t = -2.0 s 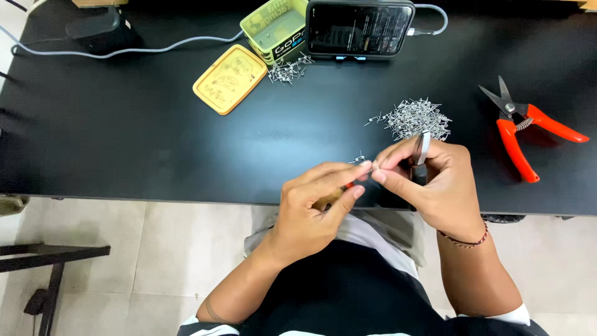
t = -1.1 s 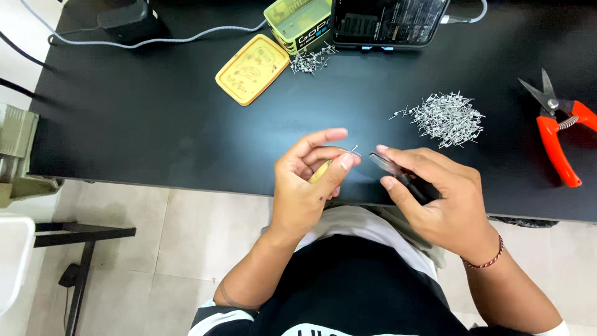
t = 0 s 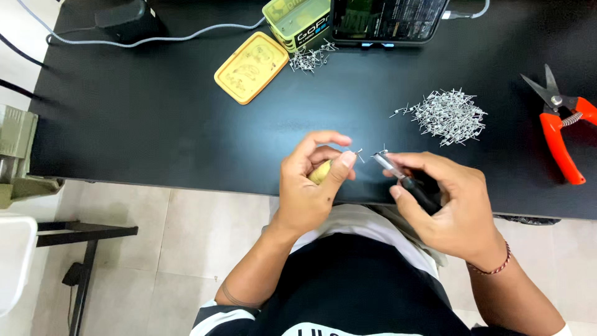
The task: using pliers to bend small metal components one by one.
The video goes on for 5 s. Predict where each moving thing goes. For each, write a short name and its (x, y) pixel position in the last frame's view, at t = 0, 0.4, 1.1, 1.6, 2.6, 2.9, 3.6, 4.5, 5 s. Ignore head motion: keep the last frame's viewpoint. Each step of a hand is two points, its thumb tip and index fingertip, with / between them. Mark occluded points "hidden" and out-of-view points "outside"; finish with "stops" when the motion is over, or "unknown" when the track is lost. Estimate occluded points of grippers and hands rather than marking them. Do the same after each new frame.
black-handled pliers: (407, 182) (400, 175) (396, 173) (398, 173) (407, 172) (407, 175) (407, 176) (437, 209) (421, 253)
wooden-handled tool with orange collar: (324, 170) (325, 166) (334, 162) (334, 158) (341, 176) (333, 169) (335, 176) (339, 202) (351, 237)
small metal wire component: (359, 154) (350, 143) (358, 142) (358, 140) (371, 148) (367, 150) (368, 156) (363, 212) (370, 263)
left hand: (351, 156)/(348, 145) (349, 160)/(353, 144) (350, 150)/(355, 136) (349, 147)/(352, 135) (363, 158)/(365, 146) (359, 161)/(362, 146) (359, 167)/(365, 155) (359, 211)/(346, 179) (374, 265)/(375, 226)
right hand: (394, 188)/(387, 160) (382, 176)/(378, 154) (382, 178)/(377, 155) (384, 177)/(380, 154) (392, 175)/(387, 156) (391, 178)/(384, 159) (389, 179)/(381, 158) (410, 207)/(409, 180) (415, 256)/(403, 231)

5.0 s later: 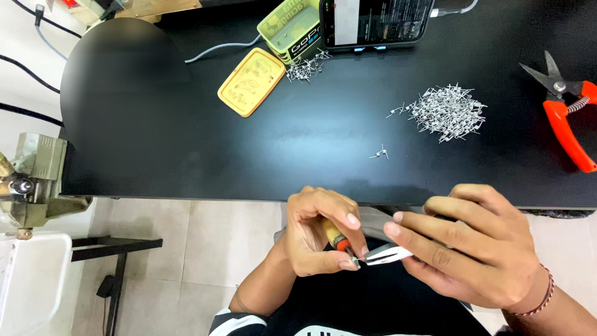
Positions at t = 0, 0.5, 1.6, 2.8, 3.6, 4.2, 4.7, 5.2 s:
black-handled pliers: (409, 250) (423, 225) (434, 159) (389, 179) (386, 182) (389, 178) stops
wooden-handled tool with orange collar: (336, 236) (320, 196) (348, 192) (318, 178) (318, 179) (317, 176) (323, 176) (325, 167)
small metal wire component: (384, 151) (384, 151) (390, 165) (348, 158) (351, 161) (346, 154) (352, 155) (353, 146)
left hand: (359, 263)/(357, 225) (352, 191)/(348, 197) (369, 189)/(376, 168) (340, 165)/(342, 159) (341, 165)/(337, 172) (339, 165)/(345, 152) (350, 168)/(352, 152) (344, 155)/(335, 143)
right hand: (403, 253)/(390, 228) (410, 222)/(407, 200) (386, 171)/(397, 163) (371, 185)/(366, 160) (372, 189)/(366, 165) (373, 182)/(369, 157) (373, 182)/(370, 157) (381, 185)/(377, 160)

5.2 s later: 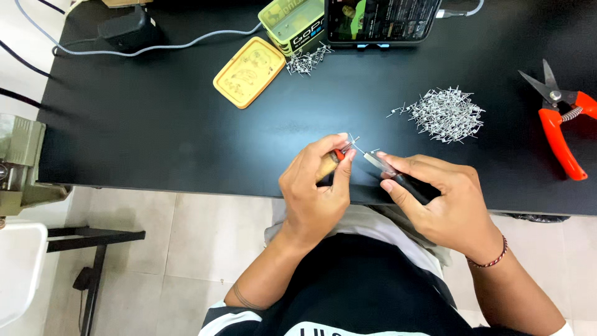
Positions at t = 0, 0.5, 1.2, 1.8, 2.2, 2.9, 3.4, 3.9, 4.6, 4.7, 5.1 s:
black-handled pliers: (397, 175) (399, 177) (409, 178) (411, 176) (413, 176) (418, 177) (412, 181) (433, 222) (413, 245) (417, 244) (449, 197)
wooden-handled tool with orange collar: (329, 163) (329, 162) (333, 174) (338, 173) (340, 176) (338, 175) (335, 180) (334, 206) (346, 236) (345, 235) (292, 143)
small metal wire component: (354, 143) (356, 145) (368, 155) (370, 153) (370, 155) (369, 157) (369, 161) (355, 212) (363, 250) (363, 249) hidden
left hand: (349, 152)/(342, 139) (350, 154)/(352, 139) (357, 164)/(364, 152) (363, 164)/(365, 151) (368, 165)/(369, 144) (360, 165)/(364, 158) (360, 163)/(369, 176) (352, 208)/(360, 206) (364, 246)/(372, 237) (361, 244)/(370, 235) (307, 130)/(281, 84)
right hand: (385, 184)/(381, 158) (386, 186)/(381, 159) (394, 185)/(387, 162) (396, 183)/(387, 161) (398, 182)/(388, 160) (398, 179)/(399, 155) (393, 185)/(393, 164) (410, 220)/(408, 191) (406, 244)/(398, 223) (413, 246)/(408, 221) (430, 183)/(432, 170)

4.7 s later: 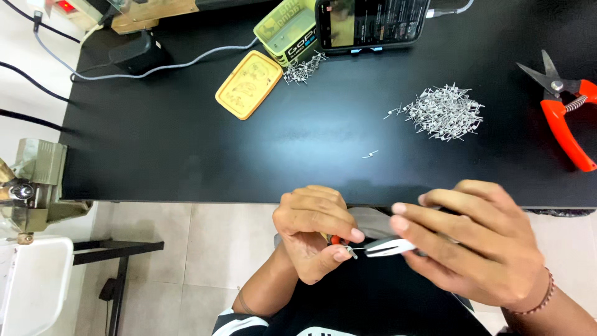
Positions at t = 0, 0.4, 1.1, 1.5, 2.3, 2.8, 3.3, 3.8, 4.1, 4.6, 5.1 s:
black-handled pliers: (409, 245) (440, 196) (404, 150) (431, 154) (390, 179) stops
wooden-handled tool with orange collar: (334, 238) (287, 151) (318, 172) (349, 189) (314, 179) (317, 179) (318, 177) (313, 174) (319, 175) (321, 171) (325, 168)
small metal wire component: (370, 154) (370, 154) (378, 144) (386, 161) (345, 154) (351, 158) (346, 157) (341, 151) (341, 150) (347, 147) (345, 146)
left hand: (349, 246)/(360, 237) (301, 138)/(273, 96) (335, 170)/(342, 149) (377, 186)/(379, 165) (338, 162)/(344, 154) (341, 164)/(350, 158) (341, 159)/(337, 171) (331, 157)/(344, 147) (344, 168)/(344, 148) (341, 157)/(340, 141) (338, 155)/(340, 144)
right hand: (405, 246)/(398, 221) (421, 183)/(420, 170) (382, 148)/(381, 146) (381, 172)/(395, 164) (374, 183)/(368, 155) (375, 182)/(369, 155) (373, 188)/(365, 158) (373, 182)/(367, 155) (369, 179)/(365, 153) (373, 180)/(369, 157) (376, 184)/(372, 159)

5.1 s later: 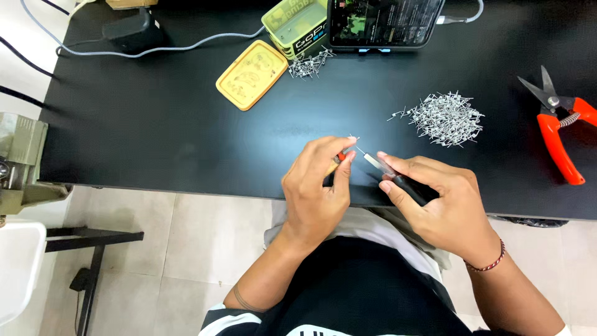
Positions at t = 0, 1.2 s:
wooden-handled tool with orange collar: (334, 164) (345, 170)
small metal wire component: (355, 144) (368, 151)
left hand: (348, 152)/(352, 142) (362, 161)/(361, 153)

